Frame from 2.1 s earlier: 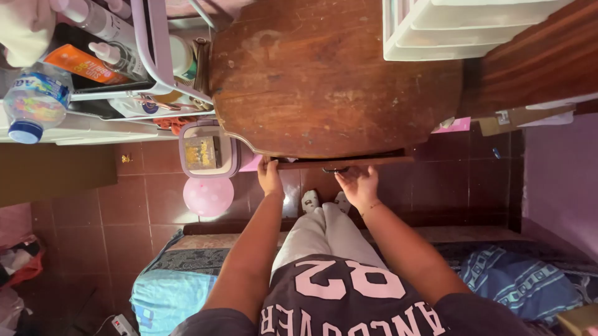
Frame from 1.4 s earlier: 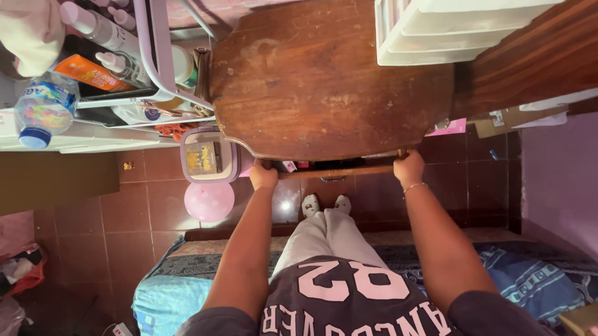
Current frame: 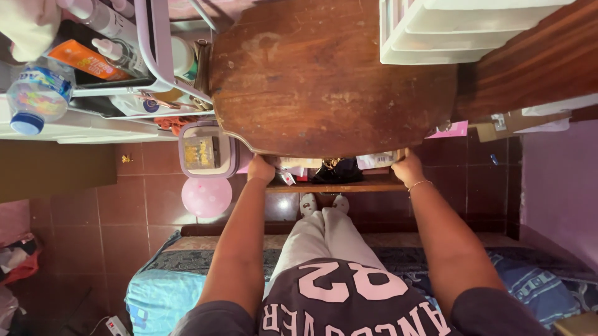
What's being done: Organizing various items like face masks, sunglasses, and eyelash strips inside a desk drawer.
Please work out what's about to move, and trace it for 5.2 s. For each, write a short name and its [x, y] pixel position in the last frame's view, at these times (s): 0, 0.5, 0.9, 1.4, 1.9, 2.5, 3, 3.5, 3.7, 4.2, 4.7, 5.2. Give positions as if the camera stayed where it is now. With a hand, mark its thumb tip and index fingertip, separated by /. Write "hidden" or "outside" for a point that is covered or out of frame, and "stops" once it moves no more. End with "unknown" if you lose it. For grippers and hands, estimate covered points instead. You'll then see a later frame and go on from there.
wooden drawer: [336, 173] [336, 167] [335, 168] [337, 180] [341, 156] [328, 126] [314, 118] [309, 101] [311, 100] [310, 77] [312, 47] [313, 33]
left hand: [270, 162]/[263, 153] [271, 172]/[268, 170] [269, 182]/[265, 179] [274, 201]/[266, 191] [271, 180]/[264, 175] [257, 143]/[249, 136] [241, 121]/[231, 122] [233, 108]/[227, 105] [233, 111]/[225, 105] [232, 92]/[221, 72] [234, 59]/[223, 40] [234, 49]/[225, 27]
right hand: [393, 162]/[398, 149] [398, 175]/[400, 166] [400, 179]/[401, 168] [406, 194]/[406, 178] [417, 176]/[419, 161] [401, 141]/[401, 124] [385, 139]/[385, 122] [381, 121]/[383, 104] [383, 119]/[384, 101] [388, 91]/[398, 59] [389, 53]/[386, 22] [387, 37]/[383, 5]

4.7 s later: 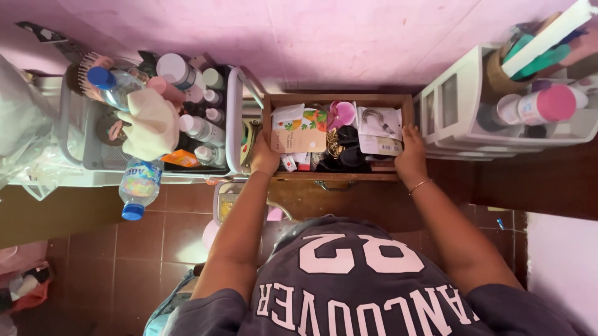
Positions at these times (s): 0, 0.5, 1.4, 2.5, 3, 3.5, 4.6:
wooden drawer: [338, 137] [340, 126] [342, 121] [345, 132] stops
peach fruit-print sheet mask packet: [300, 133] [300, 133] [300, 133] [301, 120] [339, 132] [344, 136] [325, 197]
left hand: [272, 146]/[263, 130] [273, 138]/[267, 120] [272, 129]/[267, 112] [313, 126]/[319, 110] [320, 144]/[347, 138] [318, 144]/[311, 125] [316, 215]/[310, 203]
right hand: [407, 150]/[404, 126] [405, 137]/[401, 113] [405, 138]/[399, 114] [351, 130]/[345, 122] [364, 107]/[346, 120] [360, 140]/[357, 132] [344, 205]/[345, 199]

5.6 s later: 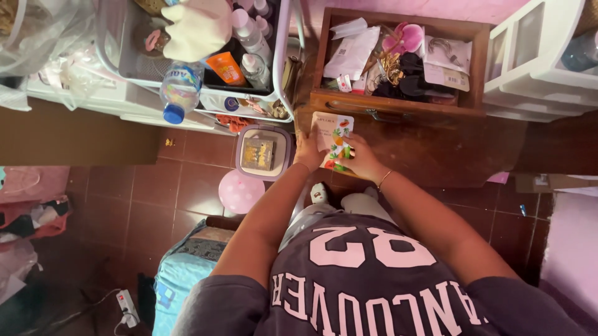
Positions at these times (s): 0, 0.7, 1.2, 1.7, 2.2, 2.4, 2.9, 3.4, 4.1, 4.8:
peach fruit-print sheet mask packet: [332, 139] [327, 144] [320, 162] stops
green avocado-print sheet mask packet: [447, 70] [447, 70] [447, 70] [447, 70] [427, 69] [430, 65] [450, 48] [447, 54] [388, 113] [330, 125]
left hand: [328, 152]/[312, 123] [324, 166]/[320, 133] [361, 119]/[365, 92] [414, 69]/[423, 43] [429, 73]/[448, 47] [428, 58]/[449, 47] [457, 17]/[473, 12] [447, 25]/[476, 13] [355, 100]/[362, 84] [315, 135]/[321, 123]
right hand: [337, 161]/[342, 136] [331, 166]/[337, 139] [395, 119]/[405, 99] [451, 67]/[467, 49] [459, 46]/[463, 29] [461, 38]/[469, 22] [495, 21]/outside [502, 55]/[484, 50] [404, 117]/[403, 109] [356, 142]/[368, 129]

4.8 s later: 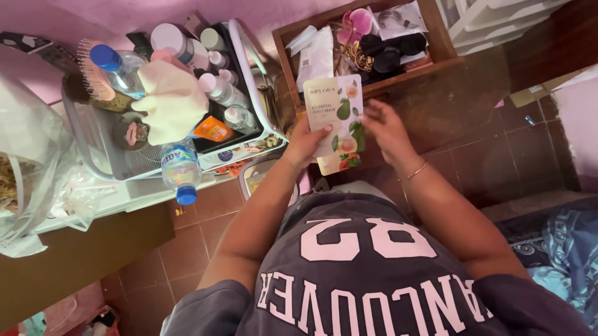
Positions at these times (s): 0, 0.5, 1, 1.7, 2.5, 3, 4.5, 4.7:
green avocado-print sheet mask packet: [335, 115] [336, 146] [331, 145] [337, 135] stops
black sunglasses: [376, 47] [376, 47] [376, 47] [376, 47] [376, 47] [392, 36] [385, 100] [384, 115]
left hand: [329, 127]/[329, 115] [322, 155]/[318, 153] [318, 152]/[300, 139] [320, 119]/[316, 108] [370, 36]/[378, 23] [384, 18]/[386, 15] [373, 97]/[368, 88] [372, 113]/[361, 107]
right hand: [368, 115]/[373, 99] [348, 146]/[352, 138] [349, 148]/[348, 132] [370, 107]/[374, 94] [426, 19]/[428, 8] [408, 12]/outside [408, 81]/[410, 76] [409, 103]/[409, 94]

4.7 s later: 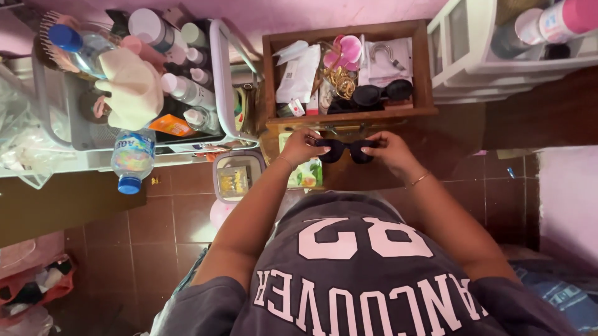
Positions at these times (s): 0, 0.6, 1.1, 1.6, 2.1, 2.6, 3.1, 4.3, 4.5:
black sunglasses: [346, 150] [348, 146] [343, 143] [341, 144] [338, 147] [340, 143] [338, 138] stops
black sunglasses: [382, 92] [382, 92] [382, 92] [382, 92] [382, 92] [382, 92] [364, 90] [372, 81] [374, 78]
left hand: [327, 150]/[320, 141] [315, 172]/[329, 156] [314, 169]/[328, 155] [316, 164]/[326, 154] [308, 166]/[313, 161] [316, 164]/[321, 159] [351, 101]/[348, 80] [348, 96]/[343, 75] [348, 87]/[338, 63]
right hand: [365, 149]/[367, 141] [361, 146]/[365, 137] [351, 156]/[359, 136] [351, 155]/[352, 141] [355, 159]/[355, 154] [369, 147]/[371, 145] [387, 93]/[390, 81] [401, 72]/[404, 64] [406, 76]/[408, 62]

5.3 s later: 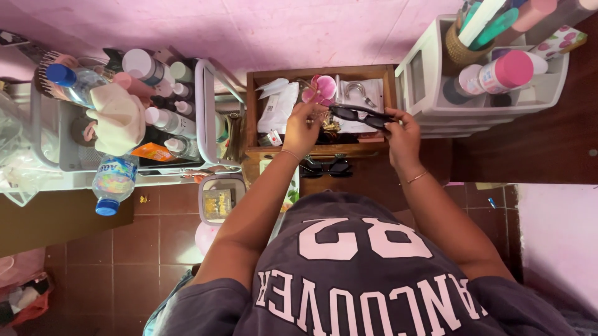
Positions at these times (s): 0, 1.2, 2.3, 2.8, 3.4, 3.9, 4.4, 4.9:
black sunglasses: [360, 116] [333, 186] [328, 184] [328, 184] [328, 184] [328, 184] [328, 184] hidden
black sunglasses: [331, 145] [331, 145] [331, 145] [331, 145] [336, 136] [337, 129] [330, 165] [318, 198]
left hand: [323, 118]/[324, 109] [311, 202]/[310, 192] [310, 187]/[305, 183] [318, 141]/[310, 130] [322, 136]/[315, 128] [323, 128]/[316, 117] [307, 164]/[305, 149] [309, 214]/[309, 189]
right hand: [387, 124]/[386, 112] [349, 198]/[356, 181] [356, 181]/[356, 176] [357, 137]/[361, 124] [349, 132]/[353, 125] [359, 117]/[354, 122] [354, 165]/[349, 155] [341, 213]/[343, 210]

